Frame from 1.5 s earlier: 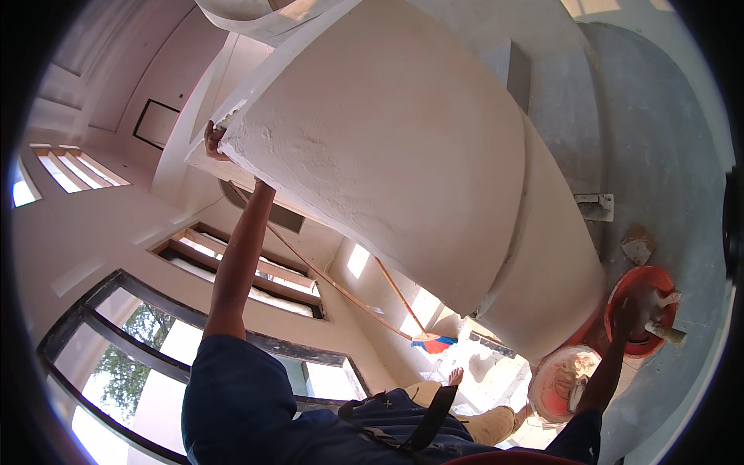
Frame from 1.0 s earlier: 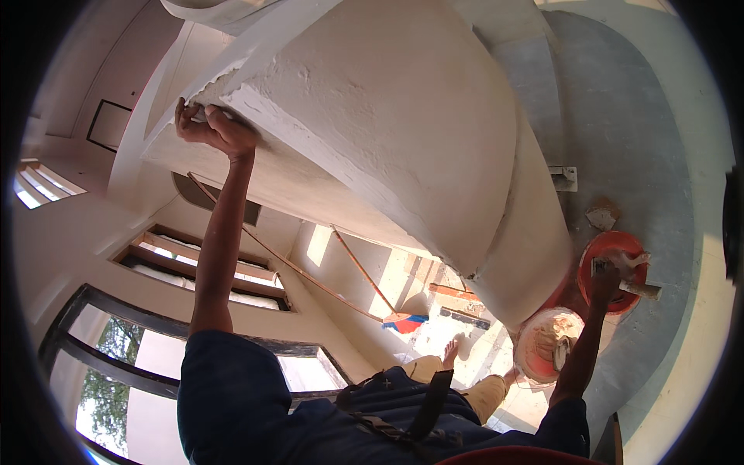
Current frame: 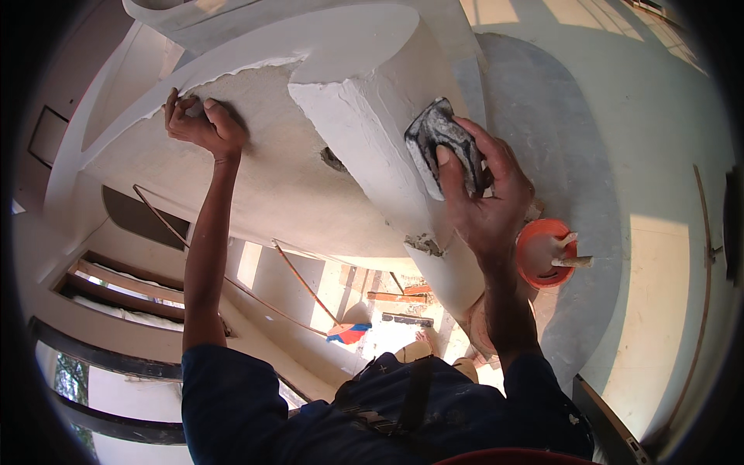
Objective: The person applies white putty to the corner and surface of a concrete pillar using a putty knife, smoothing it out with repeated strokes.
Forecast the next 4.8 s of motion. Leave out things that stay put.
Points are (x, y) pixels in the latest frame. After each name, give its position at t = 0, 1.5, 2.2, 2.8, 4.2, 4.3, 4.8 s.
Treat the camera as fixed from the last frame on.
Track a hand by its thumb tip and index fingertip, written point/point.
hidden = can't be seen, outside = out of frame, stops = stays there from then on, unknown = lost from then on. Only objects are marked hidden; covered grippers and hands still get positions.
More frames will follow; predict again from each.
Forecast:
small black plastering trowel: (443, 148) (430, 194) (417, 199) (381, 127) (346, 39) (356, 45) (431, 58)
left hand: (213, 100)/(194, 100) (208, 93)/(187, 97) (213, 88)/(191, 94) (222, 86)/(199, 88) (229, 86)/(200, 84) stops
right hand: (434, 139)/(447, 107) (444, 206)/(450, 186) (423, 226)/(400, 222) (402, 165)/(372, 158) (334, 37)/outside (344, 35)/outside (416, 52)/(450, 18)

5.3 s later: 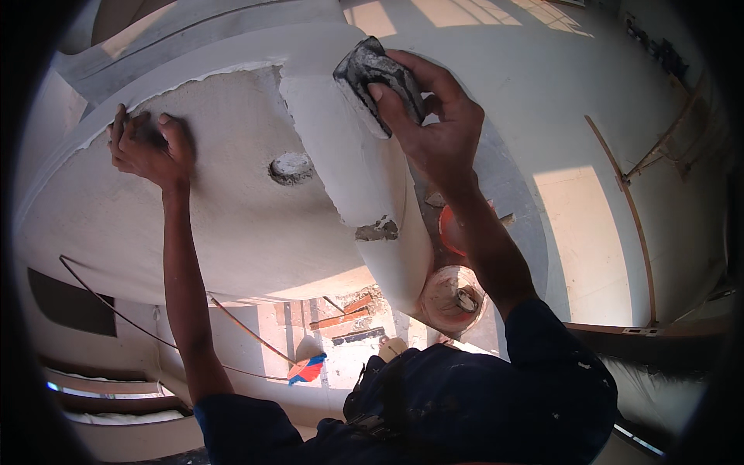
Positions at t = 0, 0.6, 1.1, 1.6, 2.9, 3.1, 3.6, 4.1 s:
small black plastering trowel: (378, 84) (381, 50) (418, 34) (359, 126) (344, 83) (360, 60) (370, 52) (364, 62)
right hand: (388, 86)/(405, 55) (370, 44)/(356, 18) (404, 32)/(398, 10) (378, 152)/(360, 143) (337, 99)/(317, 64) (345, 51)/(341, 23) (354, 47)/(355, 20) (357, 53)/(353, 26)

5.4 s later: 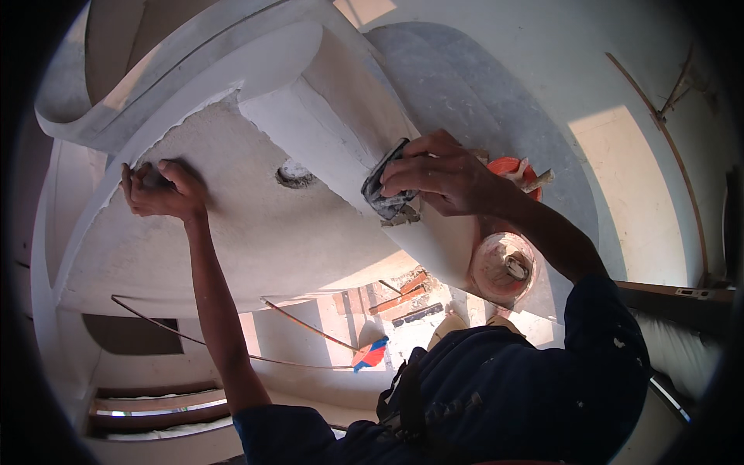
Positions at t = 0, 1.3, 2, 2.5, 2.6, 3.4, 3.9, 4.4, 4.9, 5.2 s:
small black plastering trowel: (389, 180) (384, 147) (381, 109) (429, 216) (420, 206) (376, 170) (393, 166) (394, 155) (370, 21) (377, 53)
left hand: (160, 161)/(143, 168) (169, 145)/(148, 146) (167, 148)/(145, 147) (161, 151)/(142, 159) (159, 152)/(142, 161) (159, 155)/(141, 165) (160, 156)/(141, 168) (166, 151)/(144, 159) (167, 150)/(146, 152) (166, 155)/(145, 160)
right hand: (405, 192)/(386, 185) (405, 153)/(370, 161) (403, 130)/(376, 127) (428, 221)/(441, 199) (416, 214)/(428, 192) (370, 169)/(389, 140) (384, 177)/(401, 146) (397, 176)/(403, 151) (364, 26)/outside (374, 55)/(385, 31)

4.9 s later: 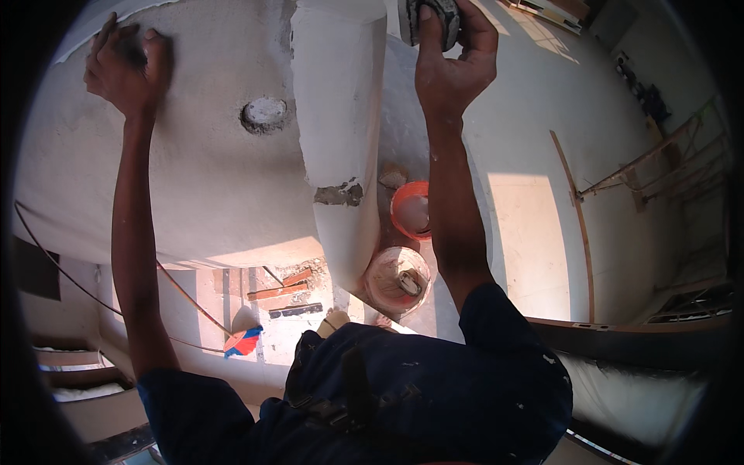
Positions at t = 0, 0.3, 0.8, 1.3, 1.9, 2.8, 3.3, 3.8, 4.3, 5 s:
small black plastering trowel: (429, 19) (405, 44) (359, 99) (392, 45) (397, 172) (352, 180) (375, 244) (388, 280) (372, 281) (392, 266)
left hand: (151, 30)/(130, 21) (147, 34)/(125, 29) (134, 39)/(111, 44) (127, 40)/(101, 46) (117, 43)/(90, 45) (114, 45)/(90, 46) (105, 46)/(83, 45) unknown
right hand: (421, 19)/(454, 7) (404, 44)/(422, 32) (367, 116)/(363, 90) (385, 70)/(402, 55) (396, 180)/(402, 159) (350, 198)/(366, 166) (383, 234)/(380, 226) (392, 276)/(394, 275) (378, 280)/(380, 284) (398, 265)/(395, 251)

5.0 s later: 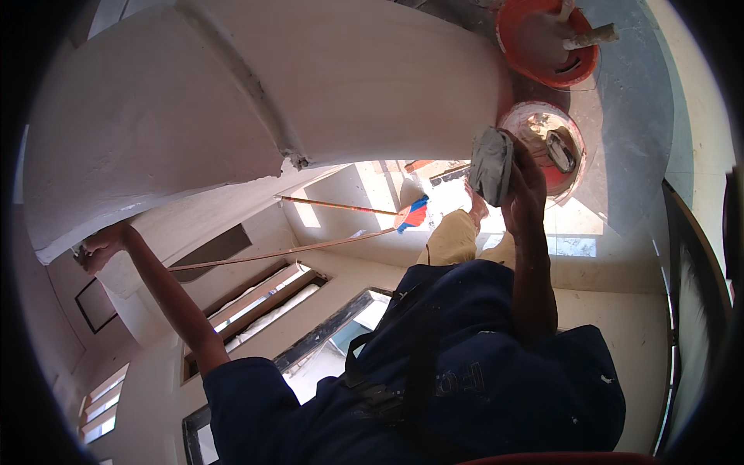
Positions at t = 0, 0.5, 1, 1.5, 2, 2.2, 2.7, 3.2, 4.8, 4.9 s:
small black plastering trowel: (492, 166) (259, 203) (205, 254) (237, 219) (260, 183) (206, 268) (277, 192) (246, 238) (291, 203) (337, 165)
left hand: (86, 243)/(84, 251) (87, 245)/(87, 249) (88, 243)/(86, 249) (88, 244)/(87, 249) (87, 244)/(86, 248) (87, 244)/(86, 248) (88, 242)/(85, 248) (87, 241)/(85, 250) (92, 227)/(89, 241) (94, 232)/(92, 245)
right hand: (499, 165)/(497, 135) (270, 228)/(265, 172) (226, 271)/(212, 206) (247, 231)/(250, 171) (258, 200)/(272, 145) (223, 278)/(214, 226) (272, 215)/(286, 160) (260, 241)/(264, 188) (282, 228)/(256, 209) (357, 173)/(335, 166)

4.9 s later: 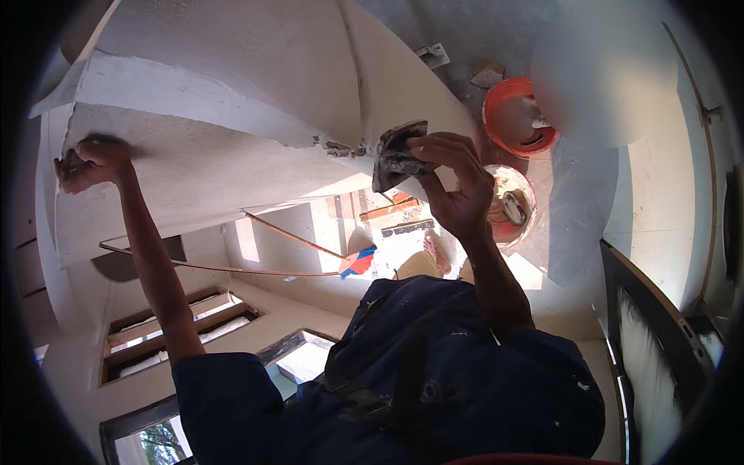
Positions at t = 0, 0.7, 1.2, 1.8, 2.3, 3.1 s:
small black plastering trowel: (400, 156) (323, 65) (132, 28) (238, 71) (361, 126) (205, 46)
left hand: (80, 147)/(69, 163) (85, 141)/(75, 156) (86, 134)/(72, 150) (83, 133)/(71, 150) (86, 132)/(76, 148) (94, 116)/(78, 129)
right hand: (405, 168)/(407, 153) (345, 68)/(337, 58) (181, 10)/(144, 1) (278, 76)/(246, 80) (384, 122)/(353, 129) (261, 53)/(191, 93)

